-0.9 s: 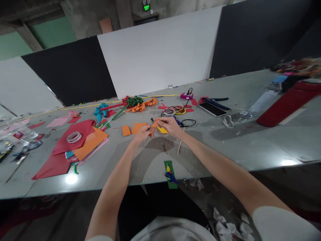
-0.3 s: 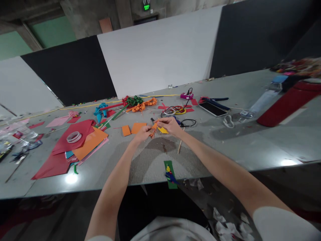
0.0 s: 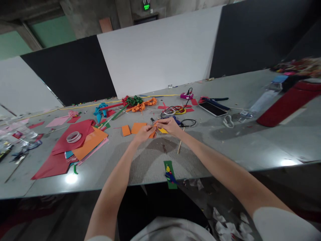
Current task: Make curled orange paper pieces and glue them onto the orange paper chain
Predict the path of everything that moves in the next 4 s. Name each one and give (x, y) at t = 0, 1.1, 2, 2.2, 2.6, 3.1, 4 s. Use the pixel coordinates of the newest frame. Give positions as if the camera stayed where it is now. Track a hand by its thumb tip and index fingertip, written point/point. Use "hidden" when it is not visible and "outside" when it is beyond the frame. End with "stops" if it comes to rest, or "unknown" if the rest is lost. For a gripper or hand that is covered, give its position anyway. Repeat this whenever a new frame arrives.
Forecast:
narrow folded orange paper piece: (153, 130) (154, 127) (149, 124) stops
left hand: (158, 127)/(157, 132) (156, 126)/(155, 133) (146, 121)/(147, 124) (146, 121)/(147, 124) (148, 121)/(147, 126) (150, 121)/(147, 129) (150, 122)/(147, 130)
right hand: (156, 125)/(154, 125) (155, 122)/(157, 126) (151, 129)/(153, 134) (151, 129)/(152, 134) (150, 128)/(155, 135) (150, 128)/(154, 135) (151, 126)/(154, 132)

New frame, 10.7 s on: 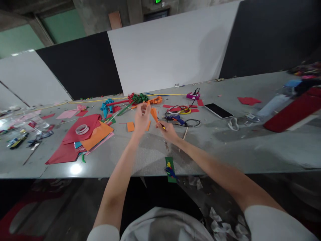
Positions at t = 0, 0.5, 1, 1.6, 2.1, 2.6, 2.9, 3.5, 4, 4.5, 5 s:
narrow folded orange paper piece: (154, 115) (151, 119) (150, 118) (149, 118) (149, 119) (160, 123) (161, 121) (159, 126) (157, 127) (155, 130) (154, 129)
left hand: (148, 105)/(148, 108) (156, 122)/(155, 127) (154, 122)/(154, 126) (154, 122)/(153, 126) (154, 122)/(153, 127) (162, 128)/(160, 131) (158, 124)/(157, 129) (153, 122)/(151, 126) (155, 123)/(153, 128) (153, 122)/(153, 125) (150, 121)/(151, 124)
right hand: (157, 124)/(157, 129) (154, 126)/(157, 132) (155, 128)/(158, 133) (155, 129)/(158, 134) (155, 128)/(159, 133) (160, 120)/(164, 126) (161, 119)/(164, 126) (155, 126)/(156, 132) (155, 125)/(157, 132) (154, 130)/(159, 136) (153, 130)/(161, 135)

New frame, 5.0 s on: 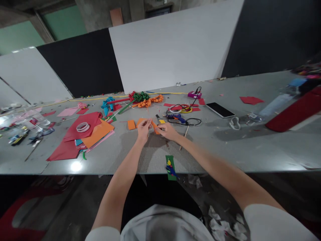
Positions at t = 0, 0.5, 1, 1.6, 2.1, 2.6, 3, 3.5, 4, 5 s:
narrow folded orange paper piece: (155, 127) (160, 118) (147, 119) (136, 121) stops
square orange paper sheet: (140, 122) (140, 122) (140, 122) (140, 122) (147, 120) (147, 121) (148, 123) (165, 121) (172, 129) (159, 123)
right hand: (154, 128)/(162, 133) (164, 115)/(165, 121) (166, 114)/(162, 120) (162, 117)/(160, 123) (159, 121)/(158, 127) (158, 123)/(157, 129) (157, 123)/(156, 129) (160, 117)/(159, 117) (158, 119)/(163, 125) (157, 123)/(158, 121)

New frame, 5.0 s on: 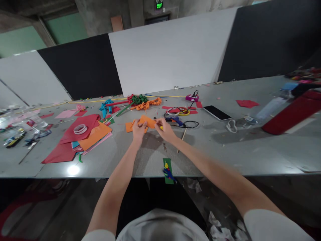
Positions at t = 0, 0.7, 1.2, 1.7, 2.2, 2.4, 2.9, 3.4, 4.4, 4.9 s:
square orange paper sheet: (148, 123) (153, 129) (154, 129) (155, 129) (154, 129) (155, 129) (155, 129) (155, 129) (153, 130) (151, 131)
left hand: (147, 121)/(143, 120) (153, 125)/(151, 129) (153, 125)/(151, 130) (155, 126)/(152, 130) (156, 126)/(150, 131) (155, 126)/(151, 131) (155, 126)/(152, 131) (154, 126)/(152, 131) (152, 126)/(152, 127) (149, 123)/(149, 125)
right hand: (155, 125)/(155, 123) (155, 123)/(155, 124) (155, 123)/(156, 127) (155, 122)/(156, 126) (155, 122)/(156, 126) (155, 122)/(156, 126) (155, 123)/(156, 126) (155, 122)/(157, 127) (154, 124)/(156, 130) (151, 127)/(154, 132)

